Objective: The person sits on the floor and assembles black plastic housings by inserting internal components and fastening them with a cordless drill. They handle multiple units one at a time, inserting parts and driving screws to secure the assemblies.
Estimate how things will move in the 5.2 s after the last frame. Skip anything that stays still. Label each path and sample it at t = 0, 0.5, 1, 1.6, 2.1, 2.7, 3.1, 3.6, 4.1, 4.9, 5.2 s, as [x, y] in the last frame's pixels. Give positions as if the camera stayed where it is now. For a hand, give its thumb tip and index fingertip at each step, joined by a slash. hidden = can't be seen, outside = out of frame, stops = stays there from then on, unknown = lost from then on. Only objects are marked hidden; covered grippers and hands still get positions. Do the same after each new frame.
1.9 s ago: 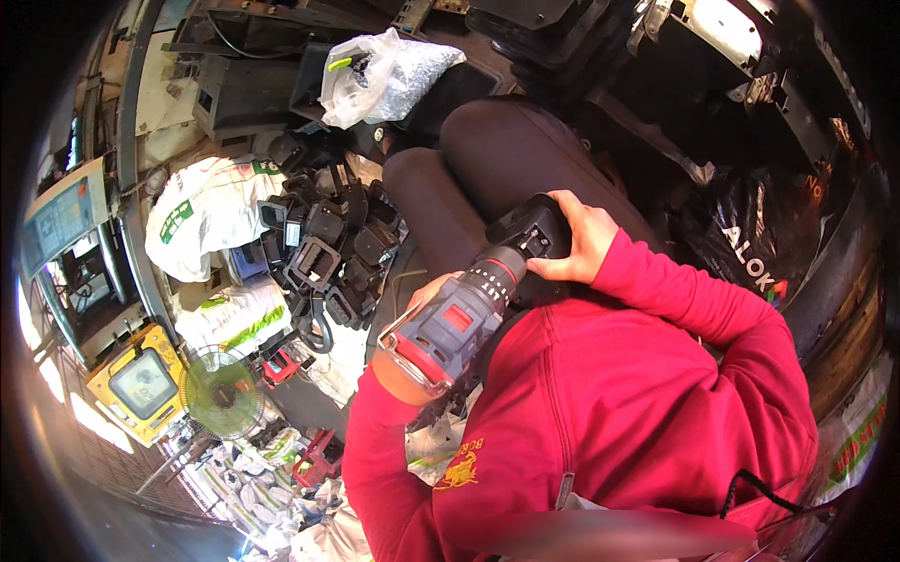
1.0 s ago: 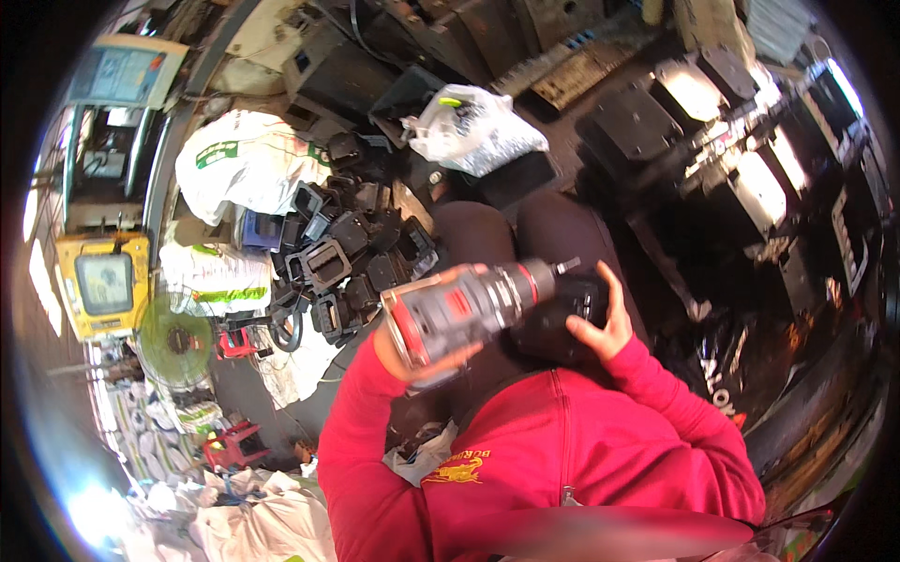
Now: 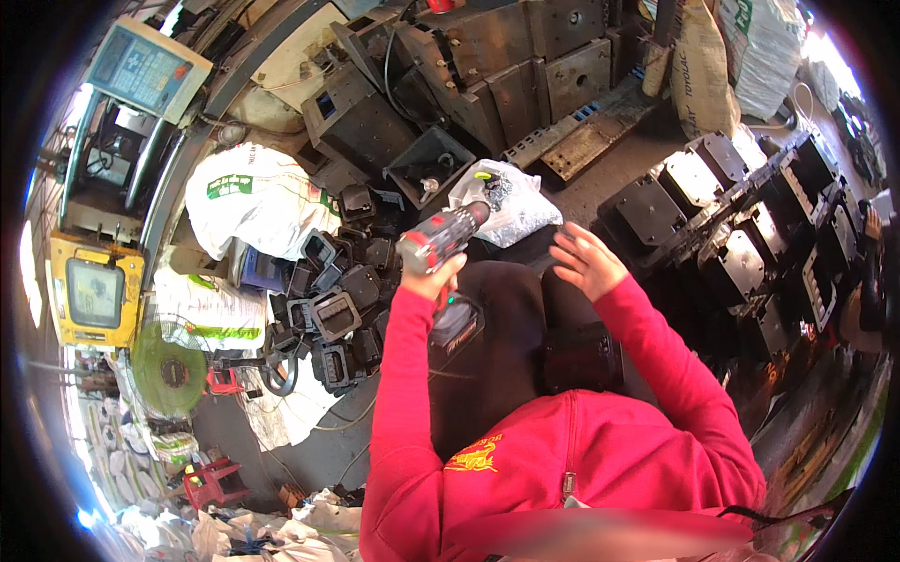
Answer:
grey and red cordless drill: [440, 237] [455, 348] [461, 374] [467, 389] [465, 396] [444, 400] [457, 416] [510, 388] [516, 385] [520, 391] [530, 394]
black plastic handle housing: [582, 361] [582, 361] [582, 361] [582, 361] [582, 361] [582, 361] [585, 357] [600, 351] [609, 348] [613, 338] [606, 342]
small silver screw: hidden [541, 295] [553, 321] [562, 353] [561, 356] [540, 343] [544, 359] [585, 349] [581, 346] hidden hidden
left hand: [462, 261]/[455, 252] [477, 375]/[473, 357] [476, 402]/[473, 375] [476, 419]/[473, 371] [473, 427]/[475, 372] [456, 427]/[453, 373] [471, 442]/[463, 388] [517, 420]/[525, 369] [517, 415]/[522, 379] [521, 413]/[537, 372] [526, 418]/[529, 369]
right hand: [584, 239]/[568, 229] [553, 284]/[533, 280] [566, 316]/[549, 300] [569, 345]/[554, 343] [566, 348]/[554, 353] [540, 338]/[551, 322] [573, 345]/[572, 313] [576, 360]/[595, 324] [570, 365]/[589, 325] stops

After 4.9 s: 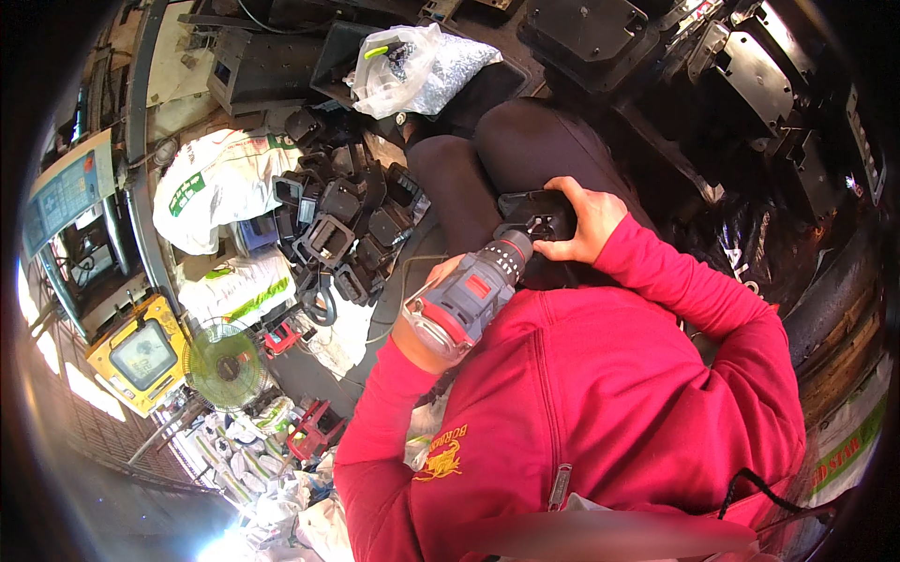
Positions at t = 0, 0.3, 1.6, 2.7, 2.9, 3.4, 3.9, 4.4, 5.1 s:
grey and red cordless drill: [472, 292] [488, 292] hidden hidden hidden hidden [452, 313] stops
black plastic handle housing: [540, 228] [537, 231] [366, 344] [350, 322] [352, 318] [352, 316] [369, 285] [383, 290] [394, 293]
left hand: [486, 315]/[484, 268] [490, 321]/[481, 260] [436, 281]/[418, 227] [379, 311]/[374, 280] [364, 317]/[368, 285] [357, 327]/[368, 292] [377, 313]/[355, 293] [413, 309]/[406, 287] [424, 310]/[413, 293]
right hand: [541, 244]/[552, 186] [544, 242]/[555, 187] [497, 226]/[480, 279] [468, 305]/[468, 275] [468, 316]/[471, 277] [469, 319]/[457, 266] [460, 291]/[463, 245] [460, 296]/[474, 259] [468, 294]/[482, 257]

